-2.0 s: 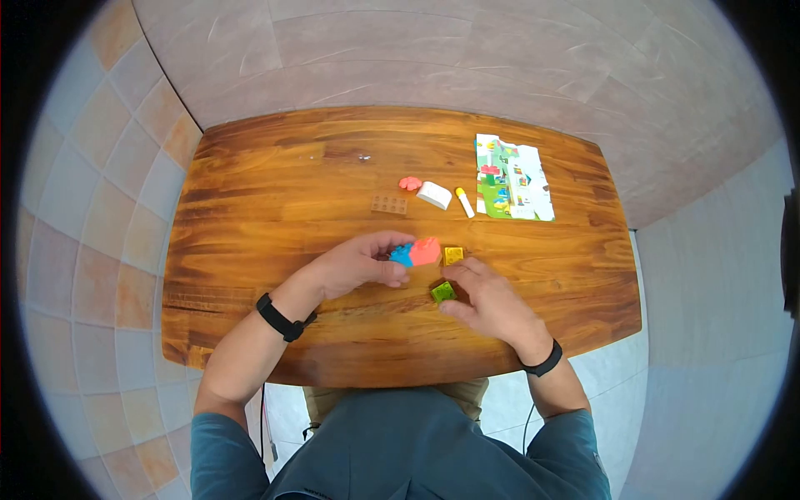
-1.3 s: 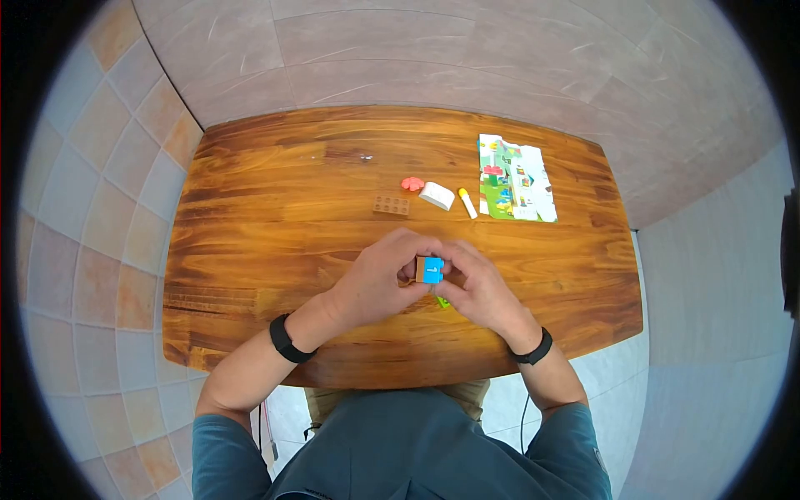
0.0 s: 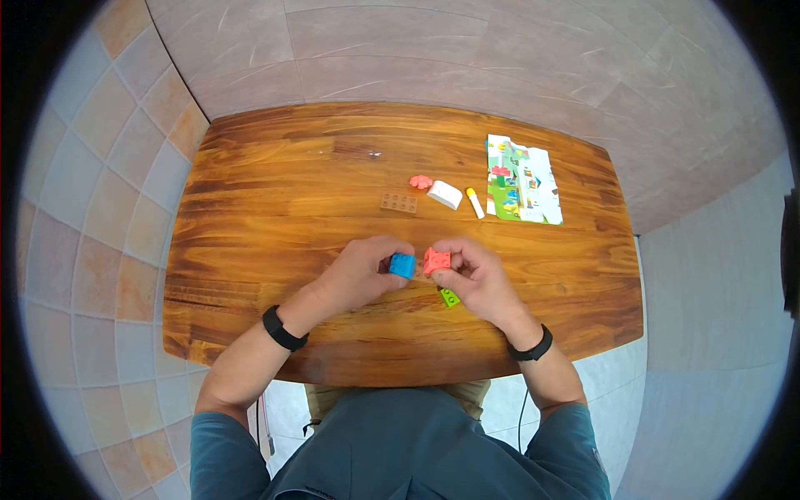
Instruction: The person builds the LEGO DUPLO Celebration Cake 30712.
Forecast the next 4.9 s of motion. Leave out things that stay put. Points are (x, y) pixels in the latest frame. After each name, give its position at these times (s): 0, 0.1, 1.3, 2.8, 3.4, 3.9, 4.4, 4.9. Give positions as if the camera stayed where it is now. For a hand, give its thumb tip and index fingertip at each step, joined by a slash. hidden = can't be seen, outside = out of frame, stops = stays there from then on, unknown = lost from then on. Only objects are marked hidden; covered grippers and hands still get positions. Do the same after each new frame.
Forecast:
coral pink square brick: (438, 261) (437, 257) (418, 263) stops
left hand: (404, 279)/(410, 254) (401, 278)/(406, 252) (392, 268)/(398, 249) (400, 280)/(397, 252) (393, 279)/(403, 251) (394, 274)/(396, 255) (387, 273)/(391, 243) (387, 272)/(389, 249)
right hand: (437, 275)/(433, 248) (438, 272)/(434, 244) (423, 272)/(413, 249) (415, 272)/(410, 248) (415, 274)/(407, 242) (456, 286)/(449, 260) (457, 309)/(448, 283) (459, 307)/(444, 284)

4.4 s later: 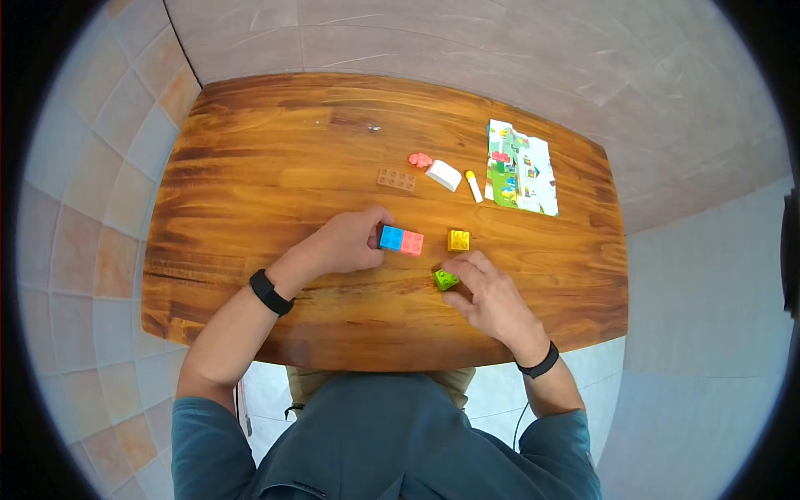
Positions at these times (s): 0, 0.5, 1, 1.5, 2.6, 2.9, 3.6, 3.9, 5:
lime green square brick: (445, 279) (444, 286) (439, 284) (433, 281) (432, 278) (423, 260) (408, 236) (406, 235) (398, 240)
right hand: (453, 293)/(446, 266) (454, 291)/(441, 267) (446, 297)/(443, 260) (438, 298)/(445, 274) (437, 291)/(427, 259) (429, 277)/(420, 245) (412, 246)/(404, 217) (405, 242)/(398, 220) (401, 248)/(388, 223)

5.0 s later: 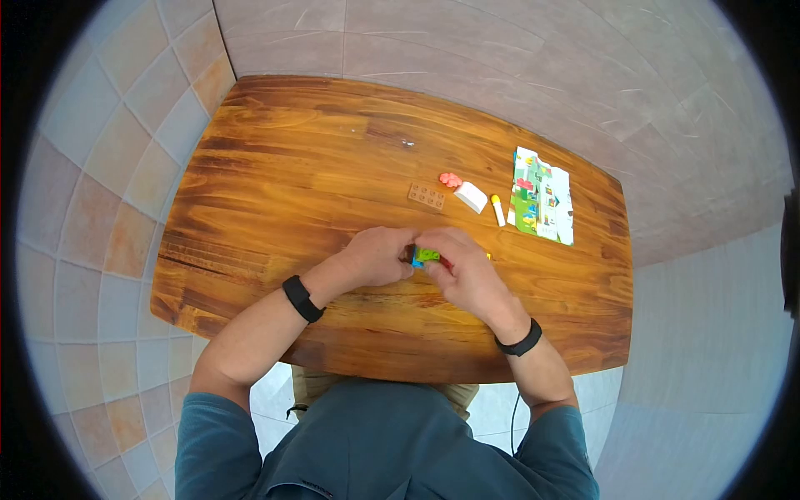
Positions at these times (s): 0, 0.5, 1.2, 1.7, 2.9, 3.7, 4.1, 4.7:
lime green square brick: (428, 255) (438, 254) (437, 259) (445, 257) (447, 259) (445, 260) (441, 252) (427, 255)
right hand: (428, 263)/(419, 238) (428, 262)/(435, 235) (442, 270)/(427, 239) (442, 268)/(443, 238) (454, 272)/(449, 235) (454, 268)/(443, 239) (441, 264)/(443, 232) (434, 265)/(429, 239)

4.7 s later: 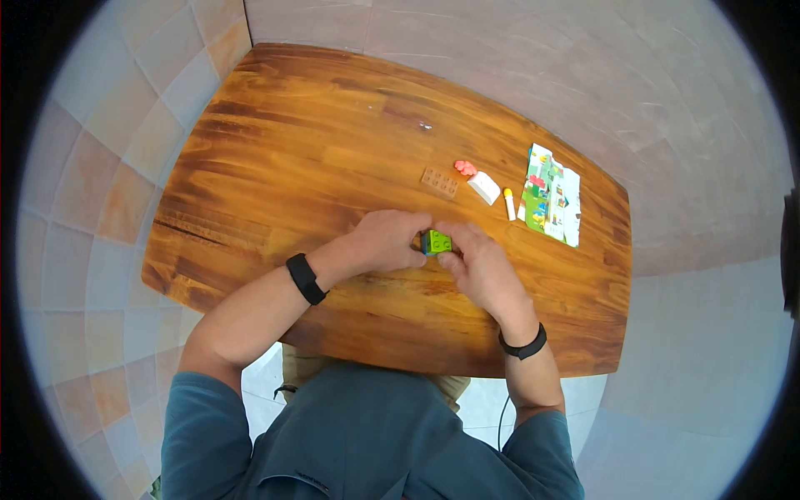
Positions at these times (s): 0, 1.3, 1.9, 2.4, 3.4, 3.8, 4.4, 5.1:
lime green square brick: (438, 241) (455, 284) (457, 274) (437, 244) stops
right hand: (444, 253)/(442, 225) (465, 292)/(453, 265) (459, 289)/(459, 261) (449, 253)/(438, 227) (490, 268)/(491, 227) (497, 271)/(487, 243) (499, 269)/(499, 236) (501, 272)/(499, 237)

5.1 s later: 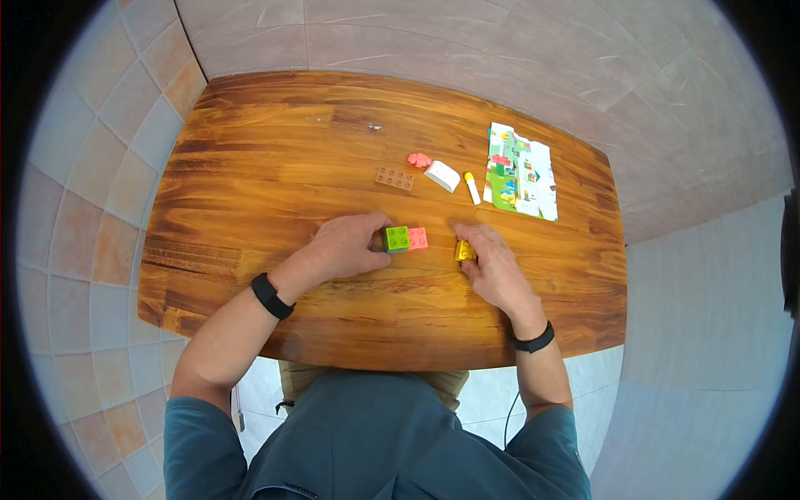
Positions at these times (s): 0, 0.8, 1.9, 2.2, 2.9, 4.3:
yellow square brick: (464, 250) (463, 256) (460, 250) (458, 247) (419, 237) (423, 235)
right hand: (470, 259)/(460, 223) (467, 262)/(457, 230) (474, 244)/(455, 229) (473, 239)/(454, 221) (432, 242)/(416, 219) (440, 222)/(434, 205)

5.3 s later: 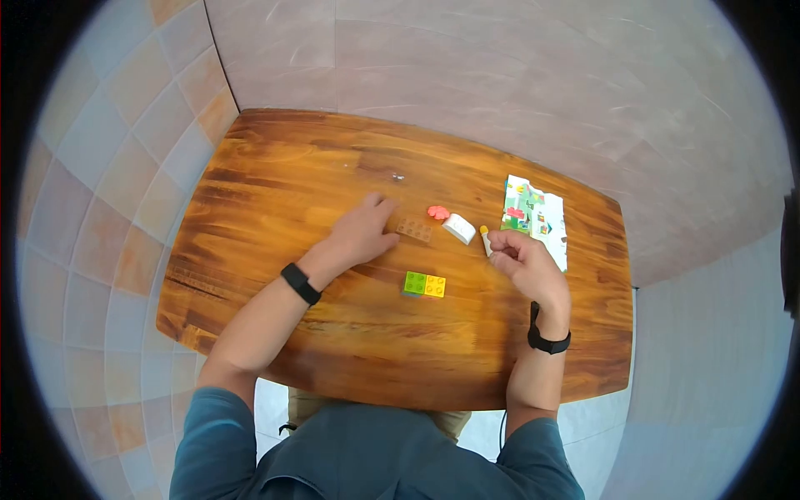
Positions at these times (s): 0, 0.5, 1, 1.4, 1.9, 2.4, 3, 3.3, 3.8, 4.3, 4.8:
tan rectangular studded plate: (414, 229) (422, 239) (429, 278) (427, 284) (427, 286) (427, 286) hidden hidden hidden hidden hidden
white curved brick: (459, 229) (459, 229) (459, 229) (459, 229) (459, 229) (460, 230) (424, 282) (424, 283) (426, 289) stops
coral pink flower piece: (438, 212) (438, 212) (438, 212) (438, 212) (438, 212) (438, 212) (438, 212) (438, 212) (438, 212) (439, 220) (447, 248)
left hand: (395, 232)/(394, 204) (403, 250)/(401, 233) (413, 286)/(412, 266) (412, 292)/(413, 267) (411, 293)/(407, 277) (410, 293)/(406, 276) (411, 291)/(409, 276) (410, 292)/(408, 276) (418, 301)/(423, 276) stops
right hand: (493, 254)/(491, 242) (472, 263)/(468, 243) (450, 289)/(445, 262) (447, 291)/(443, 268) (455, 273)/(456, 255) (464, 242)/(466, 223) (438, 290)/(430, 272) (431, 289)/(427, 272) (458, 224)/(458, 202) (437, 226)/(438, 217) (445, 261)/(444, 236)

